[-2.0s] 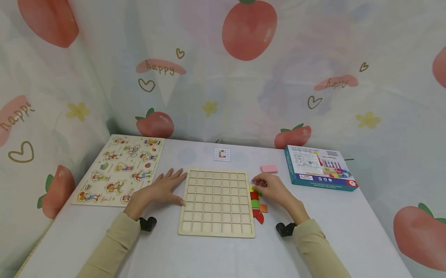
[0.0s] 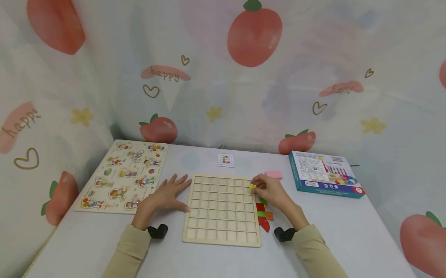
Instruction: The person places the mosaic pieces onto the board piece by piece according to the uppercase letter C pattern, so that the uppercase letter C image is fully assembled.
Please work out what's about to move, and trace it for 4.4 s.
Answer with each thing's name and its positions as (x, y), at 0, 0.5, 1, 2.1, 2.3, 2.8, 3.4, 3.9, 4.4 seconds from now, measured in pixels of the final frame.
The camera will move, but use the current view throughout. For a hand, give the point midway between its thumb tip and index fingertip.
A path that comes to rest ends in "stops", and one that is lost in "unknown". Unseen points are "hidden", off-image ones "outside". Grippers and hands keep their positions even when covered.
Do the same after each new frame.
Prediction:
yellow quarter-circle tile: (253, 187) (246, 186) (237, 185) (230, 188) stops
right hand: (259, 186) (252, 185) (244, 184) (236, 187) (237, 187) (239, 187) (258, 191) (268, 202) (268, 206)

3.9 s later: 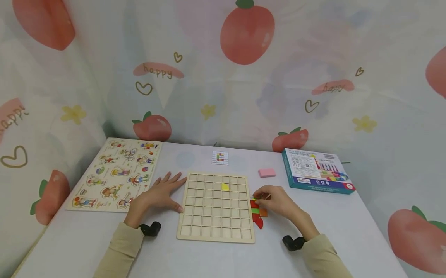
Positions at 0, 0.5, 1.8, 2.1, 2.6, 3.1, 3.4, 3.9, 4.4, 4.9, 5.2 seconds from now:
red square tile: (254, 204) (254, 204) (248, 195) (242, 189) (233, 184) (224, 185) (220, 185) stops
right hand: (261, 199) (261, 203) (256, 192) (251, 188) (242, 183) (233, 184) (228, 184) (225, 184) (225, 186) (231, 185) (241, 187)

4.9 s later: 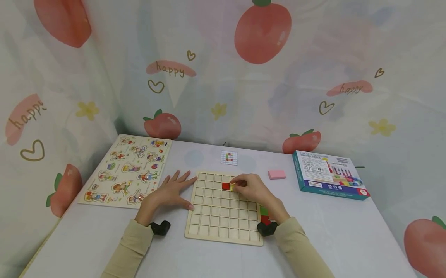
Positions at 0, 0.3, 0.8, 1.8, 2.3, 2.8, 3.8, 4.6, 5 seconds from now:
yellow quarter-circle tile: (263, 203) (263, 203) (263, 203) (264, 202) (264, 201) (263, 199) (239, 188) (222, 185) (216, 186)
right hand: (240, 185) (250, 188) (265, 195) (271, 202) (271, 201) (269, 197) (245, 186) (229, 184) (225, 183)

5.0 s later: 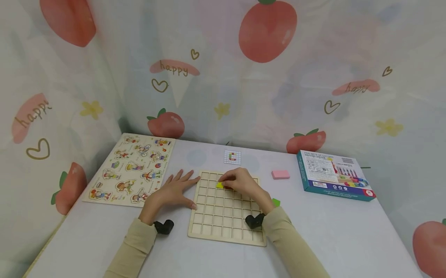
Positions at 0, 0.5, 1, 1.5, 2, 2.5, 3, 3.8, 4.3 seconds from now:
right hand: (229, 183) (228, 182) (231, 183) (245, 185) (261, 192) (271, 202) (273, 210) (273, 212) (270, 207)

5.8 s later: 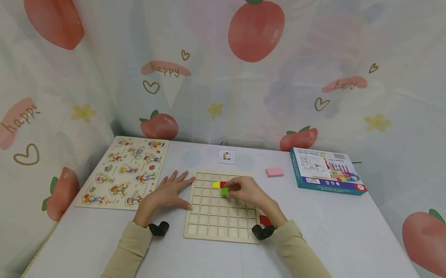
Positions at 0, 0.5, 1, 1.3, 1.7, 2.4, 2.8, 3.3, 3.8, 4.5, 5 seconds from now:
green square tile: (224, 192) (216, 191) stops
green square tile: hidden (270, 208) (270, 208) (270, 208) (270, 208) (270, 208) (270, 208) (269, 206) (270, 206) (261, 206) (245, 200)
right hand: (233, 191) (225, 191) (224, 192) (224, 193) (232, 192) (259, 193) (270, 198) (273, 205) (273, 205) (266, 200) (252, 198)

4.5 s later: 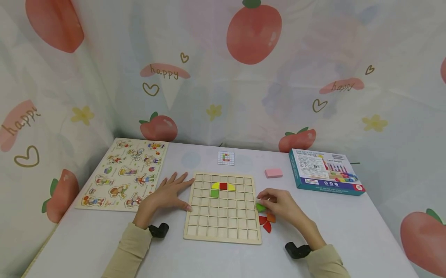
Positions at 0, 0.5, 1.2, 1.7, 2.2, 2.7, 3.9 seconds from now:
green square tile: (261, 207) (244, 201) (223, 199) (215, 200) stops
right hand: (265, 200) (251, 199) (231, 199) (222, 200) (221, 202) (222, 202) (259, 207)

